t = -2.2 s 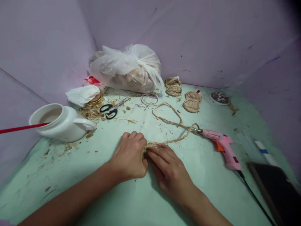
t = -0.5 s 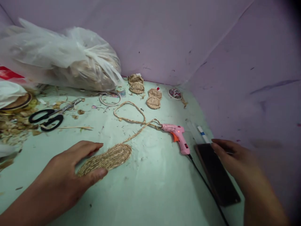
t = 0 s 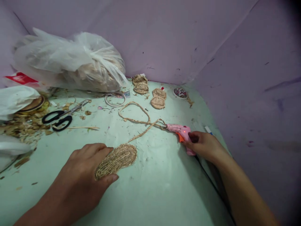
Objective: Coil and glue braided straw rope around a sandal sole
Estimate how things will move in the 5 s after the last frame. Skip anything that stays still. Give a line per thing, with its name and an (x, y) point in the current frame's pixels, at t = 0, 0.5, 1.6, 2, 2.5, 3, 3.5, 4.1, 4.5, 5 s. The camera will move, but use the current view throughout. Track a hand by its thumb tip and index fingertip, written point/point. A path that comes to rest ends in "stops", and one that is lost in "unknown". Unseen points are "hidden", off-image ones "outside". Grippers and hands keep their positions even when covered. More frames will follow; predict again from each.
coiled straw sandal sole: (115, 161) (119, 161) (104, 176) (100, 180) (111, 151) (109, 150) (110, 149) (117, 172) (116, 165) (120, 170)
pink hot glue gun: (183, 134) hidden (179, 126) stops
left hand: (111, 169)/(112, 152) (113, 172)/(115, 156) (80, 205)/(99, 157) (75, 180)/(89, 145) (107, 153)/(111, 146) (105, 159)/(109, 143) (114, 166)/(118, 144) (99, 162)/(102, 160) (120, 175)/(123, 156) (120, 167)/(127, 150)

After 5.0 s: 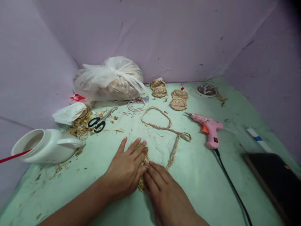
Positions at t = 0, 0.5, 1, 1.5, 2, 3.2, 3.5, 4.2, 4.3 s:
coiled straw sandal sole: (143, 168) (141, 167) (143, 167) (142, 169) (138, 165) (131, 147) (129, 149) (128, 143) (129, 143)
braided straw rope: (168, 129) (168, 129) (168, 129) (168, 129) (167, 126) (158, 181) (152, 217) (160, 185) (144, 156)
left hand: (144, 165)/(149, 150) (130, 152)/(140, 146) (131, 173)/(145, 154) (136, 173)/(143, 162) (134, 171)/(137, 160) (126, 157)/(124, 150) (125, 157)/(123, 151) (123, 151)/(122, 145) (125, 150)/(123, 146)
right hand: (147, 194)/(141, 172) (155, 185)/(146, 181) (163, 179)/(150, 178) (182, 159)/(177, 154) (171, 123)/(167, 123) unknown

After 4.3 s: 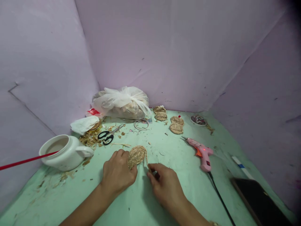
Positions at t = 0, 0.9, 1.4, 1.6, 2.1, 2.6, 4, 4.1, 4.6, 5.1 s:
coiled straw sandal sole: (135, 157) (144, 164) (145, 166) (150, 159) (150, 160) (151, 162) (144, 181) stops
braided straw rope: (150, 169) outside outside outside outside outside (169, 199) stops
left hand: (132, 163)/(130, 160) (141, 160)/(140, 162) (142, 158)/(144, 158) (139, 157)/(141, 158) (145, 159)/(144, 156) (150, 165)/(147, 156) (149, 165)/(145, 153) stops
right hand: (151, 175)/(145, 170) (149, 161)/(148, 157) (149, 161)/(148, 165) (154, 154)/(151, 152) (155, 155)/(151, 152) (156, 161)/(154, 153) (161, 156)/(158, 155) (161, 156)/(158, 154) (163, 156)/(157, 153) (164, 158)/(158, 158)

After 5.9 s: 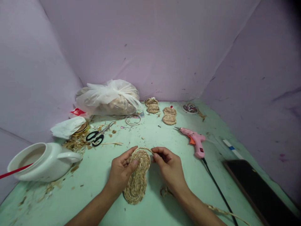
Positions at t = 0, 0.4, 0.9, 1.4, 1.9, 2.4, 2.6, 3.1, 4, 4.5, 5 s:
coiled straw sandal sole: (137, 176) (137, 174) (135, 169) (129, 163) (131, 163) (132, 164) (133, 164) (135, 163) (142, 171) (131, 155) (129, 149)
braided straw rope: (165, 191) (163, 193) (202, 206) (198, 205) (197, 201) (197, 198) (197, 199) (199, 200) (203, 198) (163, 197) (130, 208)
left hand: (140, 159)/(137, 147) (139, 158)/(138, 147) (134, 152)/(130, 143) (127, 147)/(123, 137) (119, 144)/(127, 138) (121, 146)/(128, 141) (123, 146)/(129, 142) (126, 146)/(130, 142) (131, 174)/(142, 155) (125, 163)/(126, 146) (131, 159)/(126, 147)
right hand: (154, 153)/(151, 152) (153, 156)/(148, 154) (147, 165)/(142, 152) (140, 175)/(134, 161) (139, 172)/(137, 161) (138, 174)/(138, 161) (140, 173)/(139, 160) (130, 187)/(141, 156) (151, 184)/(140, 157) (164, 168)/(156, 165) (140, 175)/(133, 171)

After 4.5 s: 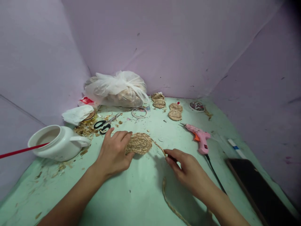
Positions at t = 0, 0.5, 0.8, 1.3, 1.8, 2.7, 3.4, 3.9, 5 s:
coiled straw sandal sole: (137, 144) (136, 139) (137, 139) (153, 137) (162, 141) (151, 149) (141, 168) (152, 152) (143, 152)
braided straw rope: (164, 185) (133, 192) (123, 224) (128, 189) (130, 166) (134, 177) (146, 173) stops
left hand: (131, 150)/(133, 135) (138, 147)/(133, 137) (139, 147)/(136, 140) (140, 153)/(136, 144) (114, 129)/(112, 137) (137, 146)/(134, 140) (140, 153)/(141, 151) (153, 147)/(149, 152) (135, 151)/(138, 154)
right hand: (169, 158)/(161, 155) (147, 162)/(140, 158) (134, 161)/(131, 144) (151, 142)/(150, 136) (161, 145)/(162, 142) (152, 162)/(149, 148) (155, 169)/(153, 162) unknown

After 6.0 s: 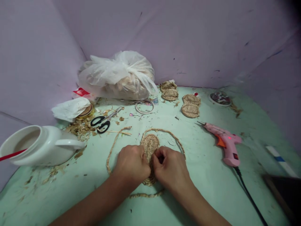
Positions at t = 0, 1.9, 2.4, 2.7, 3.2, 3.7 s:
coiled straw sandal sole: (150, 157) (148, 161) (148, 161) (148, 161) (151, 161) (160, 170)
left hand: (142, 159)/(140, 164) (130, 142)/(128, 150) (135, 144)/(136, 148) (135, 145)/(129, 159) (137, 176)/(139, 167) (151, 176)/(149, 159)

